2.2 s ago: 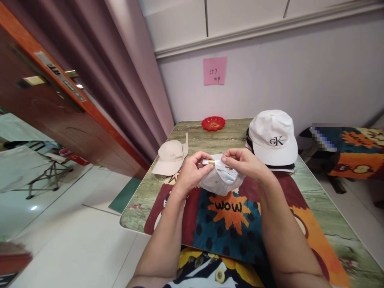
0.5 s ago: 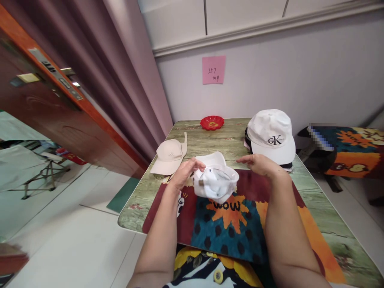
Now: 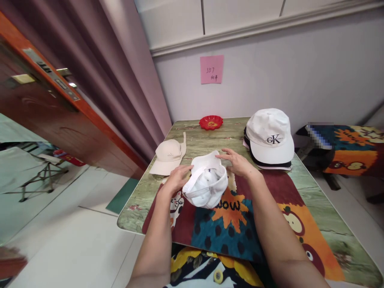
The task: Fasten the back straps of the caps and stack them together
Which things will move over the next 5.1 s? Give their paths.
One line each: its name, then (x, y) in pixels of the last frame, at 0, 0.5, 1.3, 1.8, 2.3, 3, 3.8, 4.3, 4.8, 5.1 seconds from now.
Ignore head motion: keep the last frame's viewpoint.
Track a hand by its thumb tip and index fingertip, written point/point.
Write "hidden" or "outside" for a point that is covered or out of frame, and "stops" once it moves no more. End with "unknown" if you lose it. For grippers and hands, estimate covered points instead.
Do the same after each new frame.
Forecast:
white cap with small navy logo: (206, 181) (203, 161) (208, 148) (231, 124) (266, 130) (270, 132) stops
right hand: (230, 167)/(217, 156) (220, 155)/(218, 157) (231, 140)/(225, 137) (247, 127)/(247, 121) (280, 136)/(279, 134) (273, 164)/(278, 165) (210, 159)/(211, 162) stops

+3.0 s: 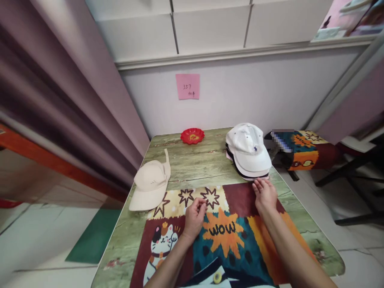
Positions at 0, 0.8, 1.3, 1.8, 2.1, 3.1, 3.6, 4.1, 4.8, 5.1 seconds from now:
beige baseball cap: (150, 183) (154, 182) (156, 181) (154, 182) (156, 181) (199, 167) (200, 183) (204, 184) (202, 189) (203, 194)
left hand: (207, 203)/(207, 205) (157, 183)/(137, 177) (158, 179)/(136, 175) (140, 202)/(138, 208) (147, 199)/(145, 194) (182, 194)/(178, 185) unknown
right hand: (259, 178)/(263, 179) (203, 183)/(203, 184) (201, 183)/(200, 184) (200, 182)/(199, 184) (200, 181)/(200, 183) (224, 160)/(217, 159) (219, 171)/(216, 165) (216, 165)/(211, 168) (215, 169)/(213, 175) (201, 184)/(203, 185)

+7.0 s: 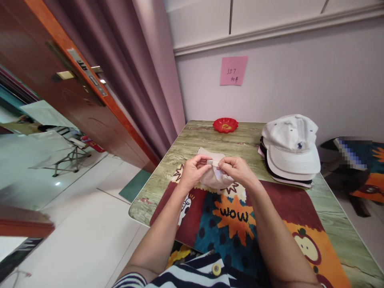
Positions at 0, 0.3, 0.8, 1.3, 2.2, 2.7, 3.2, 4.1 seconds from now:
right hand: (221, 167)/(218, 172) (219, 166)/(217, 172) (220, 166)/(219, 173) (224, 167)/(227, 174) (220, 168)/(221, 173) (219, 168)/(219, 170) (219, 168)/(218, 169) (223, 164)/(222, 167)

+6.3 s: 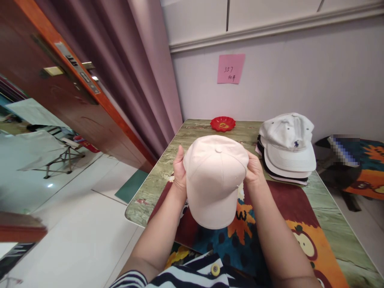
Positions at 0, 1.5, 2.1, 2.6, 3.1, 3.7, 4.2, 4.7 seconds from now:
beige baseball cap: (215, 176) (217, 159) (280, 101) (287, 137) (289, 138) (285, 134) (286, 137) (287, 139)
left hand: (183, 146)/(200, 142) (193, 144)/(210, 145) (210, 170)/(215, 176) (213, 171)/(216, 176) (214, 174)/(216, 177) stops
right hand: (236, 147)/(230, 143) (243, 151)/(226, 155) (300, 128)/(306, 118) (300, 158)/(305, 157) (309, 162)/(325, 168) (270, 144)/(312, 130) (275, 147)/(316, 135) (231, 178)/(230, 180)

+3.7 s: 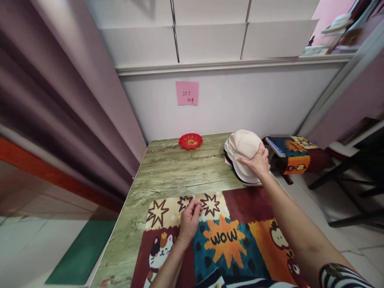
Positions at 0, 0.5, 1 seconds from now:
right hand: (239, 159)/(262, 142) (243, 161)/(266, 147) (217, 200)/(215, 202)

